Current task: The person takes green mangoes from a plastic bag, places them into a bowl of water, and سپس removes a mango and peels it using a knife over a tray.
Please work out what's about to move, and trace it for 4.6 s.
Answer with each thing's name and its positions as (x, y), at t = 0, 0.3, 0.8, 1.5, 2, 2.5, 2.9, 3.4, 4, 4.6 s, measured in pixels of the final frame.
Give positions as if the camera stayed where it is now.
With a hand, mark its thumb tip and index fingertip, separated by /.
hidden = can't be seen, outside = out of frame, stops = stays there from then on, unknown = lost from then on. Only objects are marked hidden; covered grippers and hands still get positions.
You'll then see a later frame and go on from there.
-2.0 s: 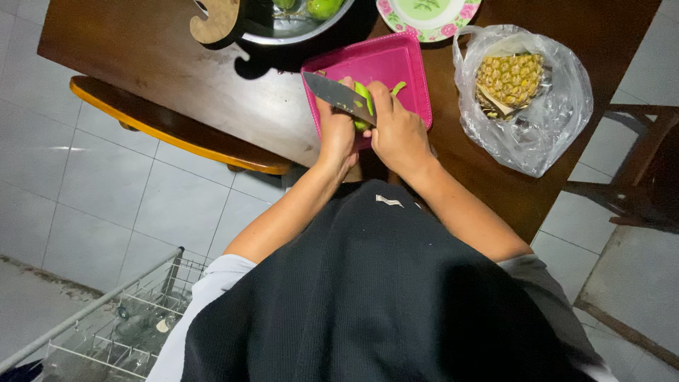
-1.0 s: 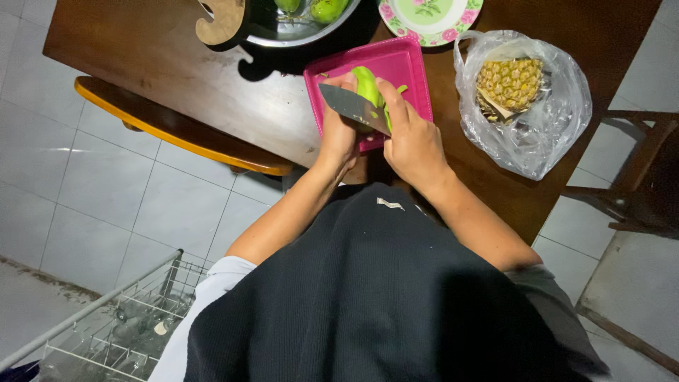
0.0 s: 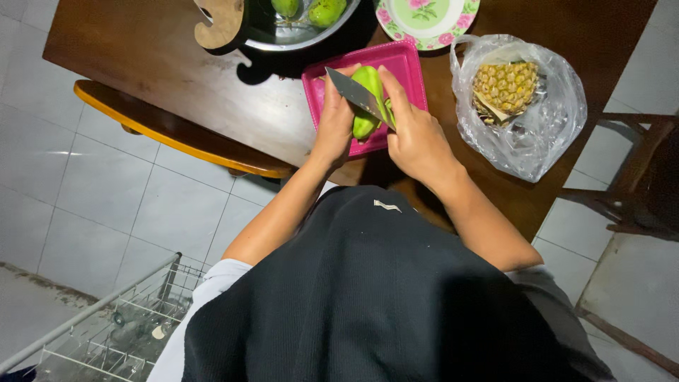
green mango: (365, 103) (373, 111) (365, 108) (356, 104) (358, 101) (353, 93) (351, 93) (351, 90) (361, 90) (361, 95)
kitchen knife: (375, 108) (385, 84) (393, 78) (394, 86) (380, 93) (361, 112) (357, 114) (356, 113) (372, 107) (358, 110)
left hand: (355, 87)/(356, 68) (365, 92)/(368, 79) (353, 86)/(366, 83) (337, 72)/(365, 88) (344, 71)/(364, 89) (337, 73)/(352, 79) (335, 76)/(345, 80) (333, 78)/(344, 73) (341, 77)/(349, 74) (351, 83)/(355, 78)
right hand: (398, 127)/(388, 72) (398, 106)/(392, 61) (401, 98)/(409, 68) (399, 100)/(406, 81) (388, 111)/(388, 83) (380, 130)/(368, 82) (384, 127)/(370, 80) (382, 128)/(369, 80) (395, 127)/(387, 73) (381, 123)/(376, 79)

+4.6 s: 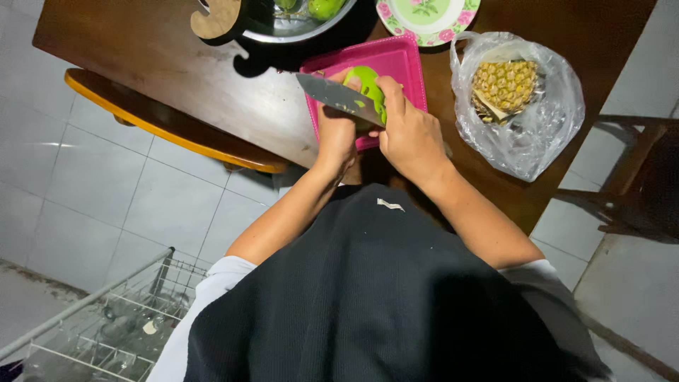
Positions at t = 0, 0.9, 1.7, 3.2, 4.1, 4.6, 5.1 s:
green mango: (364, 93) (361, 97) (367, 101) (366, 124) (373, 133) (350, 101) (349, 98)
kitchen knife: (361, 108) (359, 96) (371, 92) (378, 100) (375, 91) (391, 109) (366, 107)
left hand: (354, 81)/(358, 76) (352, 101)/(350, 68) (353, 86)/(361, 65) (367, 133)/(374, 91) (370, 150)/(380, 103) (335, 81)/(352, 77) (335, 73)/(359, 84)
right hand: (384, 122)/(381, 78) (382, 116)/(378, 66) (399, 108)/(385, 67) (391, 115)/(387, 88) (396, 123)/(389, 105) (404, 83)/(380, 116) (385, 124)/(375, 79)

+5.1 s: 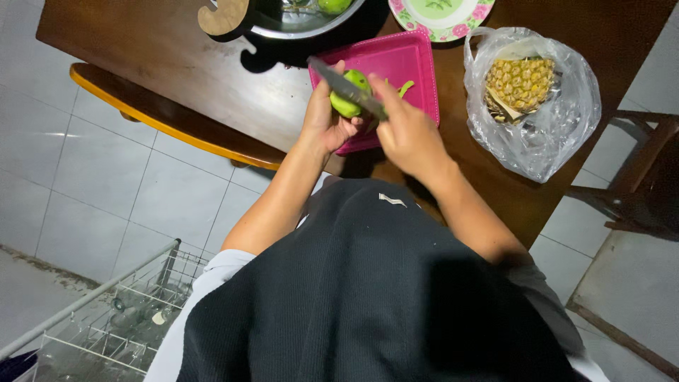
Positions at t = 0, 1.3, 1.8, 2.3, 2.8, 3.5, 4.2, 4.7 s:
green mango: (350, 93) (357, 99) (362, 115) (348, 87) (348, 90) (351, 92) (360, 101) (366, 102)
kitchen knife: (367, 103) (359, 101) (368, 84) (359, 112) (359, 117) (364, 113) (361, 96) (372, 90)
left hand: (335, 67)/(361, 79) (338, 78)/(356, 80) (358, 87)/(359, 81) (330, 70)/(340, 64) (333, 74)/(334, 71) (337, 76)/(340, 65) (352, 78)/(345, 57) (357, 84)/(359, 68)
right hand: (386, 121)/(376, 75) (383, 118)/(372, 74) (391, 105)/(386, 72) (384, 134)/(368, 79) (387, 135)/(366, 79) (390, 130)/(373, 76) (385, 113)/(382, 71) (398, 108)/(386, 64)

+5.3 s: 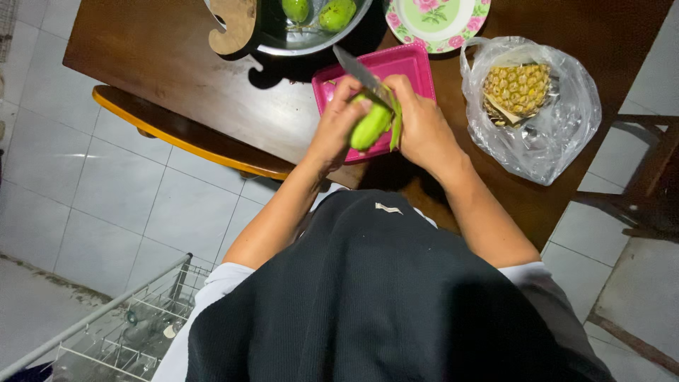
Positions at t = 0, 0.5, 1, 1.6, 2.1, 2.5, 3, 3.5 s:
green mango: (371, 121) (354, 108) (356, 103) (360, 103) (354, 91) (362, 99) (365, 102) (368, 113)
kitchen knife: (377, 89) (392, 103) (364, 116) (361, 107) (362, 110) (368, 100) stops
left hand: (360, 102)/(364, 85) (343, 81)/(369, 84) (340, 81)/(358, 84) (348, 95)/(353, 87) (334, 71)/(344, 58) (350, 83)/(350, 66) (347, 82)/(358, 68) (353, 100)/(362, 79)
right hand: (391, 111)/(387, 82) (404, 88)/(389, 114) (384, 137)/(379, 85) (380, 120)/(382, 82) (387, 132)/(379, 75) (381, 120)/(385, 75) (390, 115)/(384, 69) (383, 105)/(380, 74)

